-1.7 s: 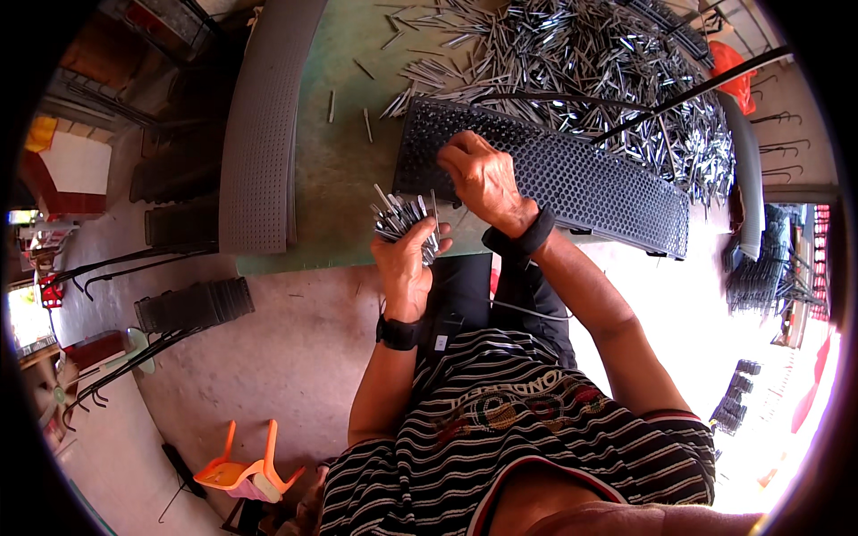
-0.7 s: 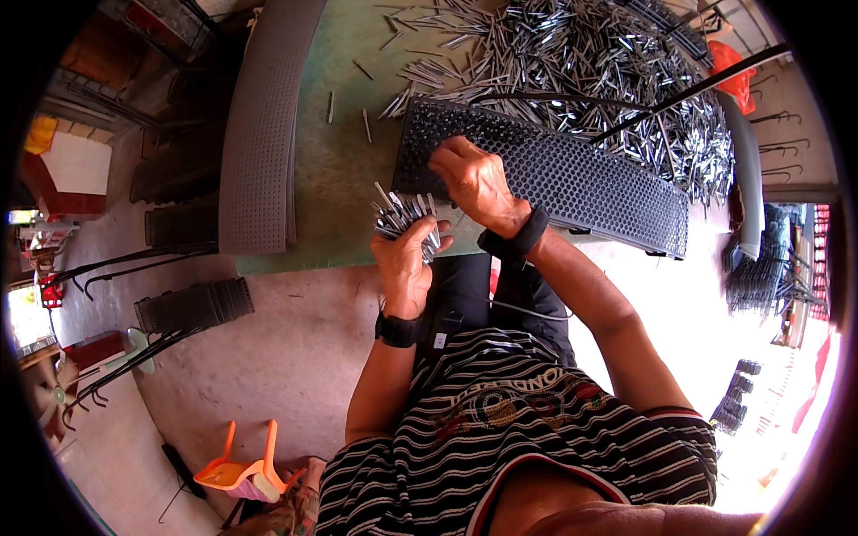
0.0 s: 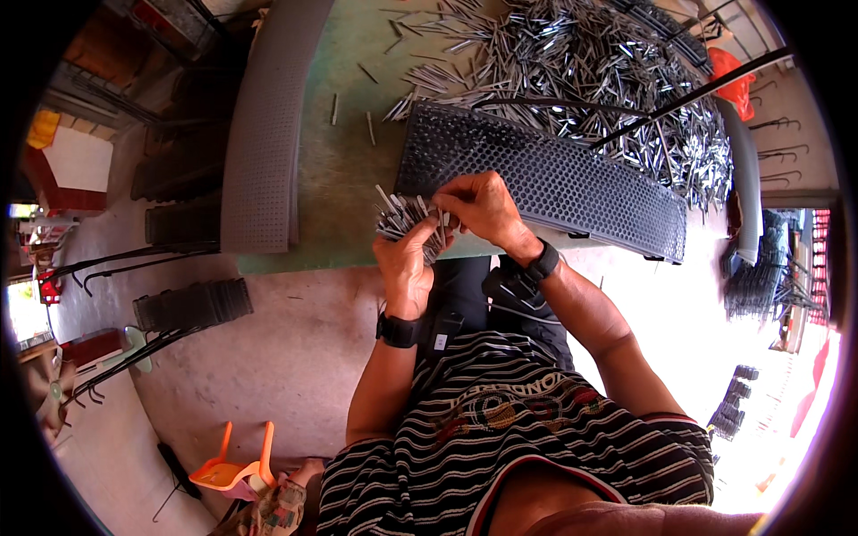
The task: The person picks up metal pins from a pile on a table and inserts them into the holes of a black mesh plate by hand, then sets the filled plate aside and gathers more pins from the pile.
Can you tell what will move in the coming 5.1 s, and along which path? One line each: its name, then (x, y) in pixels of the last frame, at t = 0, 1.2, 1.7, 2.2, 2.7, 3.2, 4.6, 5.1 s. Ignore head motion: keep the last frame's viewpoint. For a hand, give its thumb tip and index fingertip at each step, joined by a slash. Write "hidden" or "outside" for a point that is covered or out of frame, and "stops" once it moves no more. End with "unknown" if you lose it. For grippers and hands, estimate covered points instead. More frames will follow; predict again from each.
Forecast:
left hand: (434, 216)/(427, 210) (427, 224)/(420, 214) (429, 227)/(422, 214) (428, 224)/(420, 217) (441, 225)/(434, 215) (446, 218)/(437, 206) (451, 220)/(444, 214) (447, 218)/(440, 215)
right hand: (442, 195)/(444, 198) (439, 174)/(439, 168) (446, 166)/(448, 159) (439, 180)/(437, 173) (441, 205)/(447, 195) (485, 144)/(489, 135) (463, 150)/(469, 147) (463, 151)/(465, 145)

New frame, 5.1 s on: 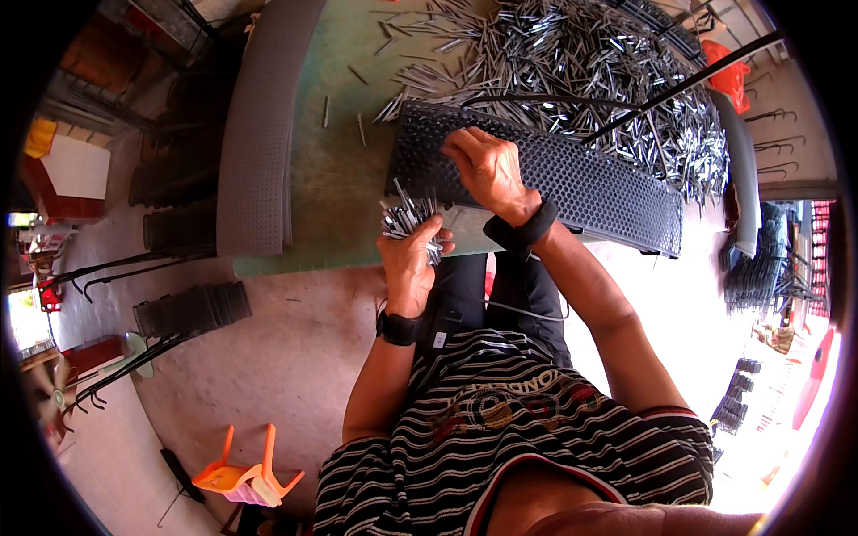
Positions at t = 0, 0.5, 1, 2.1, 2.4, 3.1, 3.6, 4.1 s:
bunch of metal pins: (412, 221) (414, 222) (419, 222) (410, 222) (410, 220) (432, 214) (438, 217) (444, 218)
left hand: (438, 216)/(432, 214) (438, 219)/(433, 213) (447, 214)/(439, 206) (437, 217)/(429, 211) (437, 218)/(430, 211) (457, 215)/(453, 206) (467, 217)/(461, 207) (473, 220)/(466, 210)
right hand: (453, 149)/(455, 144) (444, 159)/(451, 154) (454, 183)/(454, 186) (447, 163)/(446, 157) (447, 165)/(449, 161) (492, 131)/(494, 124) (461, 165)/(461, 155) (511, 127)/(512, 121)

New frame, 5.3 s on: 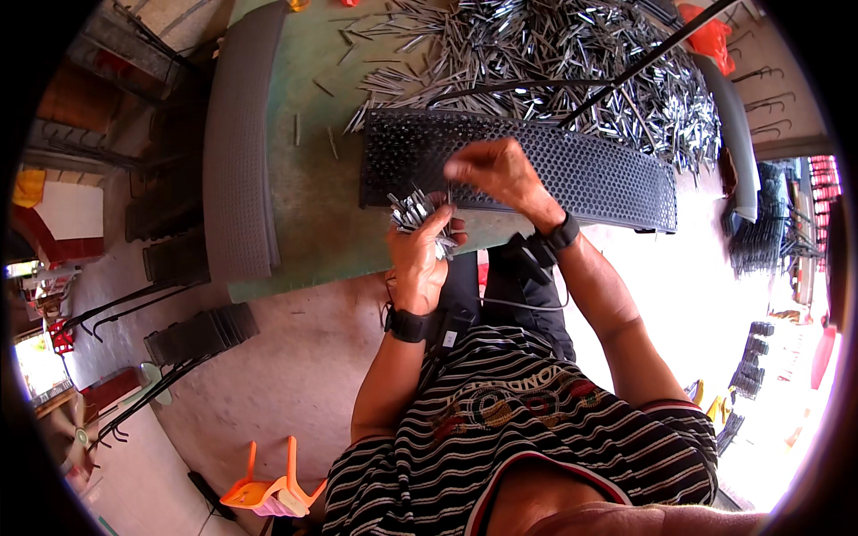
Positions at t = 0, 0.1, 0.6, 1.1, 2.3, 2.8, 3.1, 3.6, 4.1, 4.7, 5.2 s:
bunch of metal pins: (418, 216) (425, 212) (417, 216) (417, 217) (412, 221) (405, 225) (402, 227) (416, 224) (410, 226) (410, 227) (421, 227)
left hand: (447, 207)/(439, 198) (456, 205)/(446, 196) (445, 214)/(437, 203) (444, 211)/(436, 199) (441, 221)/(430, 206) (432, 221)/(423, 210) (428, 220)/(420, 211) (446, 222)/(435, 210) (437, 222)/(431, 211) (435, 227)/(430, 214) (449, 227)/(443, 214)
right hand: (454, 162)/(459, 162) (459, 180)/(459, 185) (469, 132)/(473, 126) (455, 177)/(456, 176) (458, 155)/(456, 156) (447, 138)/(450, 134) (439, 140)/(444, 138) (453, 157)/(452, 159) (446, 143)/(447, 137) (443, 150)/(442, 146) (439, 179)/(440, 187)

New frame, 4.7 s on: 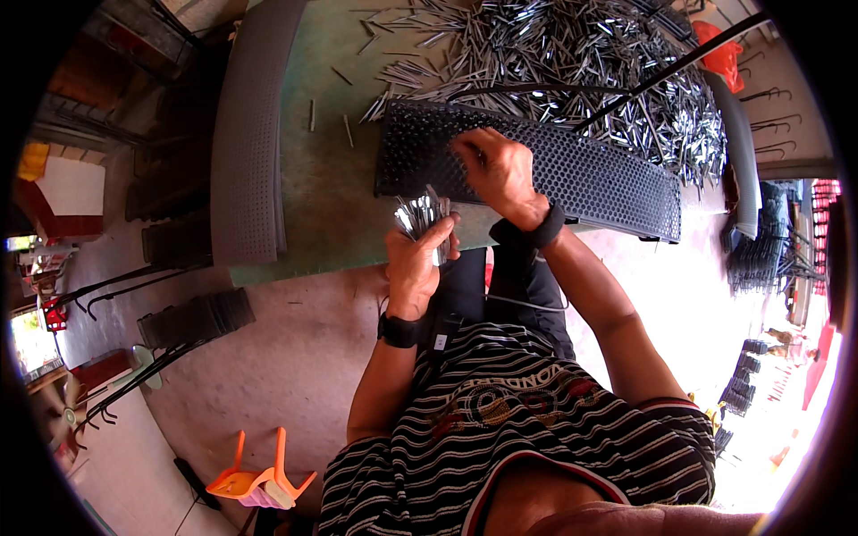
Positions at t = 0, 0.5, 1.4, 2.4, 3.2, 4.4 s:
left hand: (449, 219)/(444, 206) (463, 220)/(458, 207) (443, 217)/(435, 205) (442, 215)/(432, 204) (441, 217)/(432, 208) (432, 217)/(426, 207)
right hand: (462, 144)/(461, 140) (456, 172)/(455, 181) (463, 139)/(462, 127) (460, 140)/(464, 137) (457, 161)/(456, 154) (447, 178)/(450, 178)

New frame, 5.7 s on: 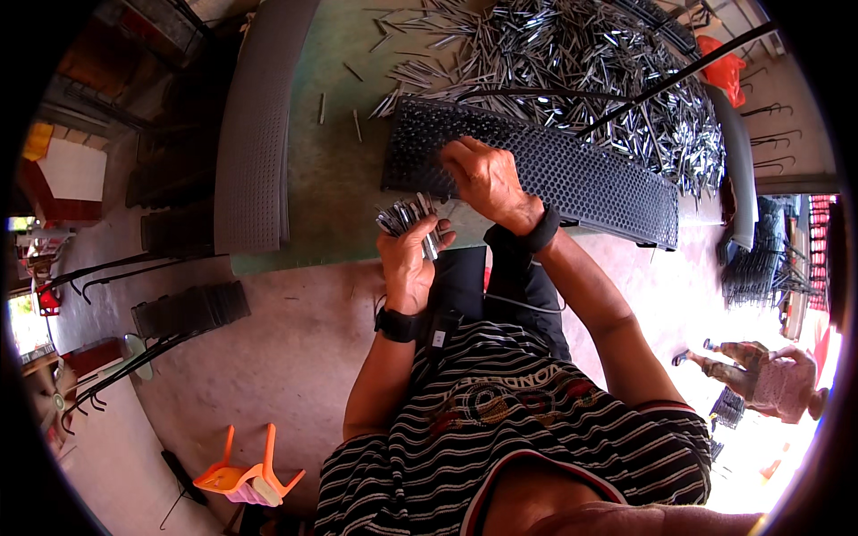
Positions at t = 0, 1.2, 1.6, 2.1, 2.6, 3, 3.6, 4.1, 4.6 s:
bunch of metal pins: (409, 220) (427, 213) stops
left hand: (432, 216)/(425, 205) (454, 211)/(447, 200) stops
right hand: (454, 166)/(447, 160) (458, 187)/(458, 184) (485, 134)/(490, 128) (470, 141)/(472, 139) (485, 138)/(488, 128) (471, 148)/(470, 139) (457, 185)/(458, 183) (471, 148)/(473, 143) (463, 170)/(464, 171)

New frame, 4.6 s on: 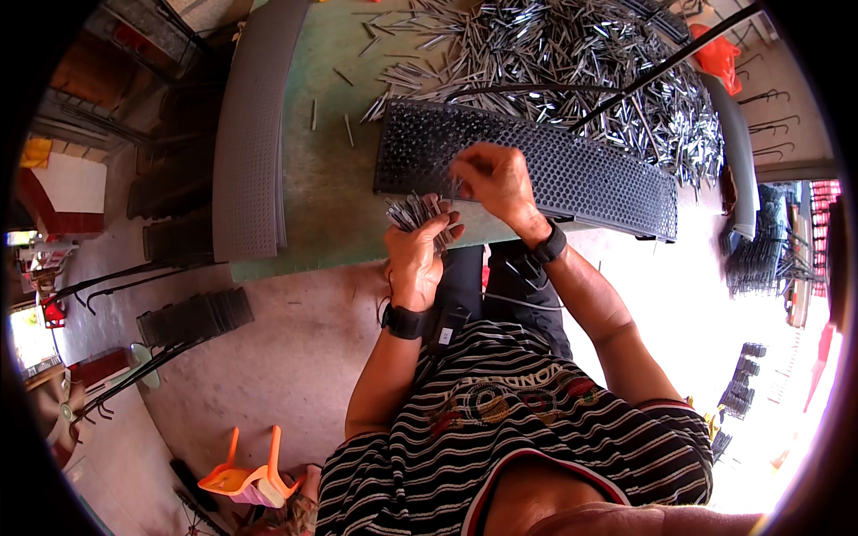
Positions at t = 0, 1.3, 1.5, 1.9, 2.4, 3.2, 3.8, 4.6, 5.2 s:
bunch of metal pins: (417, 216) (399, 223) (397, 223) (404, 220) (394, 221) (394, 224) (400, 222) stops
left hand: (443, 214)/(435, 199) (420, 218)/(414, 207) (419, 218)/(413, 207) (428, 214)/(421, 203) (418, 216)/(411, 205) (418, 217)/(414, 208) (425, 217)/(418, 206) stops
right hand: (455, 170)/(457, 170) (435, 154)/(436, 147) (427, 159)/(427, 156) (432, 184)/(435, 181) (427, 164)/(429, 159) (427, 158)/(432, 150) (431, 186)/(433, 184) (431, 164)/(434, 163) (442, 155)/(445, 148)

